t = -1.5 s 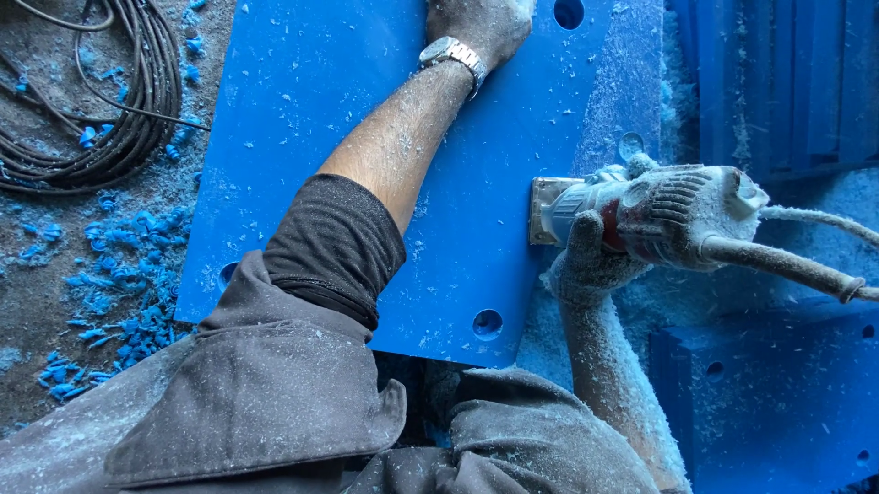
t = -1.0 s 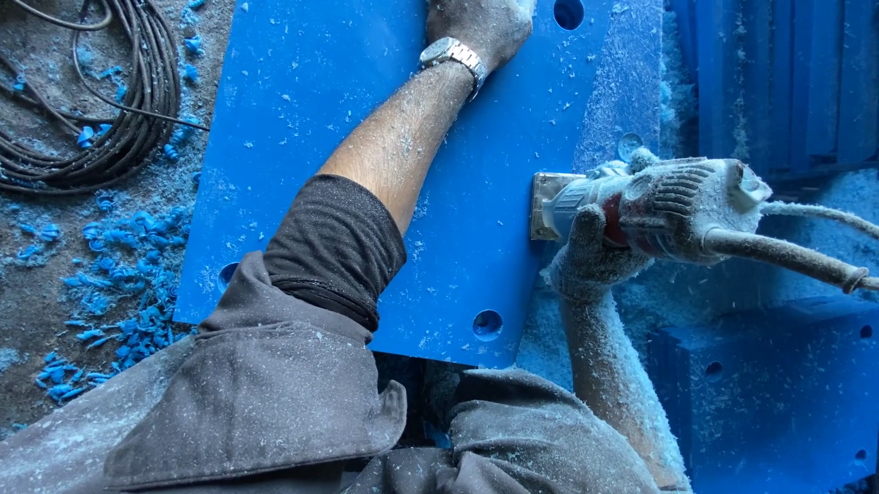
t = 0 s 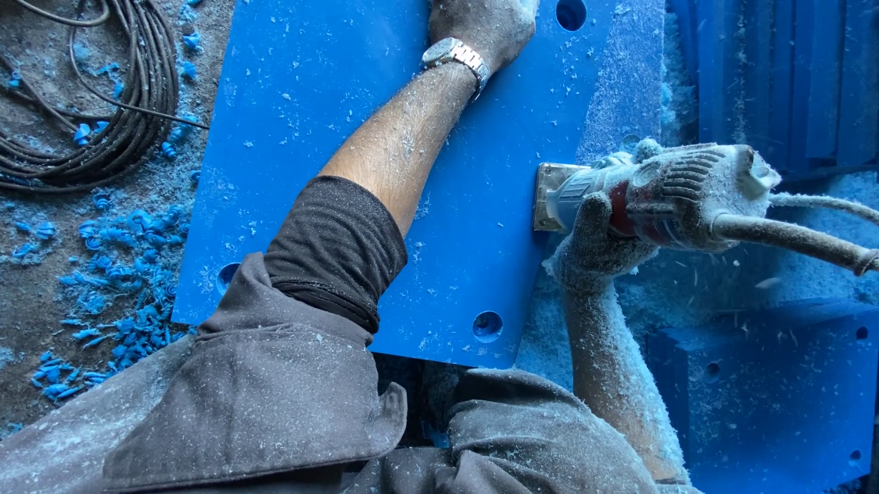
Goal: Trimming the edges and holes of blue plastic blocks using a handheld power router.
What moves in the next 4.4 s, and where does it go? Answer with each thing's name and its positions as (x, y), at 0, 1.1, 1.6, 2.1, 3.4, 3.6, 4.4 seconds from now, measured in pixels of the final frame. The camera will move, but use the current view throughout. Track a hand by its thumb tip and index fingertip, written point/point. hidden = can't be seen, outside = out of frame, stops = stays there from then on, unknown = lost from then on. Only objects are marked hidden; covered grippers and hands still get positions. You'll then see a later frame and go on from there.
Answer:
handheld power router: (655, 198) (666, 182) (673, 176) (679, 166) (693, 148) (694, 145) (705, 132)
left hand: outside/(508, 19) outside/(510, 11) outside/(518, 11) outside/(519, 10) outside/(527, 9) stops
right hand: (596, 198)/(675, 173) (609, 180)/(686, 155) (613, 173)/(690, 147) (622, 163)/(702, 144) (636, 147)/(716, 134) (637, 146)/(716, 132) (643, 134)/(726, 128)

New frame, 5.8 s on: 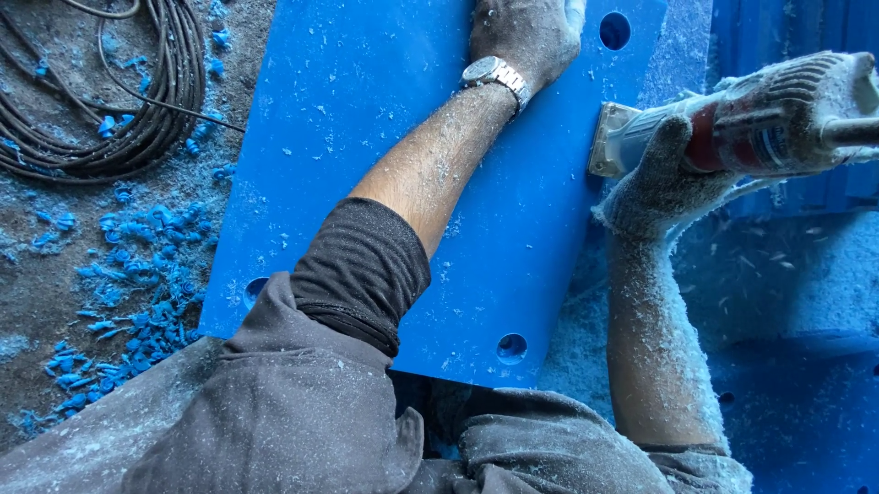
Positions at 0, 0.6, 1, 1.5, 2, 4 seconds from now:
handheld power router: (735, 126) (738, 114) (744, 106) (749, 96) (752, 89) (766, 59)
left hand: outside/(560, 15) outside/(563, 11) outside/(565, 4) outside/(567, 3) outside (613, 22)/outside
right hand: (674, 128)/(759, 121) (683, 117)/(767, 114) (690, 105)/(773, 103) (697, 97)/(781, 95) (698, 91)/(779, 89) (718, 64)/(800, 59)

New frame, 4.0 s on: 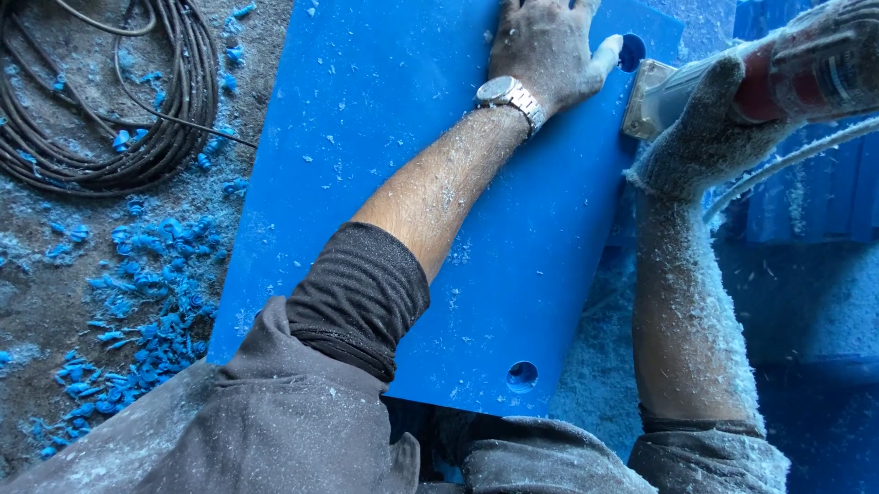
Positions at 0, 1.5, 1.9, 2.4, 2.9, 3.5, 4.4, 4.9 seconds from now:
handheld power router: (766, 71) (778, 51) (782, 43) (789, 34) (789, 26) (794, 21) (799, 15) (802, 11)
left hand: (615, 37)/outside (618, 54)/outside (620, 58)/outside (621, 60)/outside (622, 60)/outside (624, 64)/outside (628, 72)/outside (627, 71)/outside
right hand: (719, 77)/(800, 71) (734, 54)/(808, 53) (739, 43)/(819, 44) (746, 35)/(823, 36) (754, 24)/(833, 28) (760, 15)/(844, 20) (764, 39)/(851, 36) (768, 12)/(857, 3)

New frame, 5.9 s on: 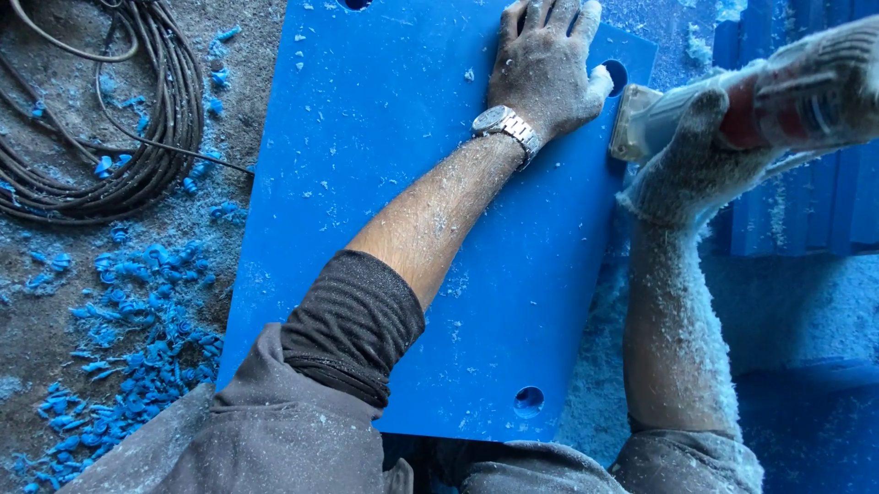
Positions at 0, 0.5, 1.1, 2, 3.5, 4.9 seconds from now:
handheld power router: (755, 106) (771, 31) (803, 219) (721, 398) (669, 340) (676, 337)
blue plastic slab with four corner holes: (435, 203) (435, 203) (439, 220) (432, 180) (399, 162) (399, 162)
left hand: (599, 73)/outside (609, 82)/(599, 6) (615, 160)/(597, 91) (504, 330)/(568, 277) (570, 362)/(569, 293) (575, 359)/(575, 289)
right hand: (704, 109)/(789, 95) (742, 24)/(806, 14) (789, 212)/(823, 193) (681, 380)/(731, 362) (615, 341)/(683, 317) (620, 344)/(693, 314)

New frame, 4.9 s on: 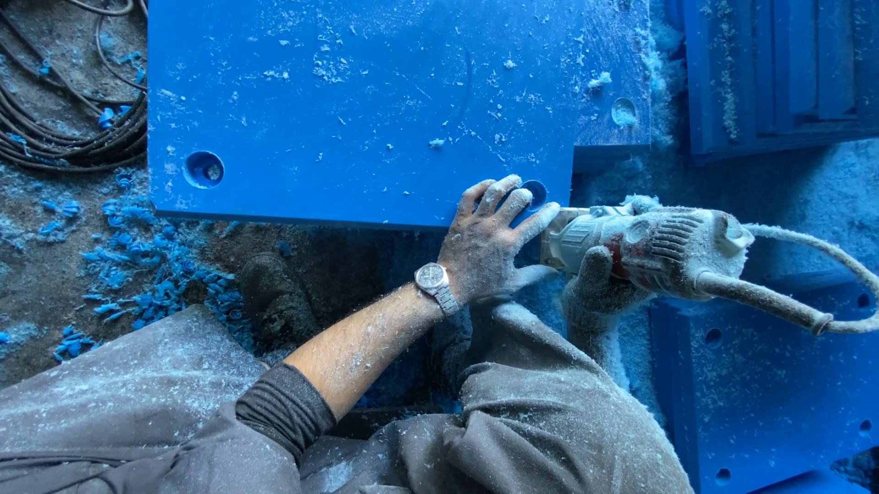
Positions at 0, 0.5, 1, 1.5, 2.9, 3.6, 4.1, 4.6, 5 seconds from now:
handheld power router: (648, 247) (645, 243) (643, 240) (644, 232) (651, 216) (651, 206) (650, 200) (652, 192) (653, 185)
left hand: (551, 278)/(553, 207) (526, 252)/(530, 202) (530, 244)/(527, 201) (528, 245)/(527, 201) (523, 251)/(528, 200) (527, 253)/(529, 200) stops
right hand: (592, 255)/(668, 225) (590, 248)/(665, 229) (591, 244)/(660, 223) (592, 235)/(659, 212) (597, 219)/(660, 191) (599, 208)/(665, 184) (600, 201)/(673, 185) (602, 193)/(672, 176) (607, 186)/(672, 171)

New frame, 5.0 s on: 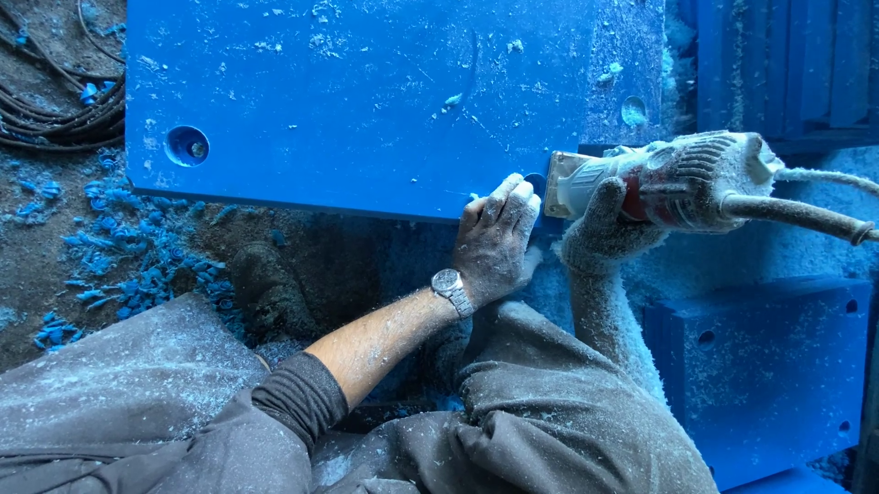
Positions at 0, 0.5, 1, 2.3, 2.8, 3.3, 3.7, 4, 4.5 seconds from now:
handheld power router: (659, 184) (657, 221) (660, 250) (665, 202) (661, 198) (660, 191) (660, 190) (643, 189) (635, 186)
left hand: (535, 249)/(533, 197) (529, 254)/(539, 184) (524, 242)/(541, 195) (542, 258)/(542, 206) (562, 253)/(542, 208) (566, 254)/(543, 205) (568, 254)/(539, 216) (564, 256)/(534, 226) (559, 261)/(536, 231)
right hand: (613, 184)/(678, 171) (607, 219)/(669, 195) (607, 246)/(679, 223) (621, 206)/(690, 173) (618, 199)/(680, 170) (621, 189)/(683, 171) (614, 188)/(673, 165) (601, 188)/(664, 174) (594, 187)/(649, 169)

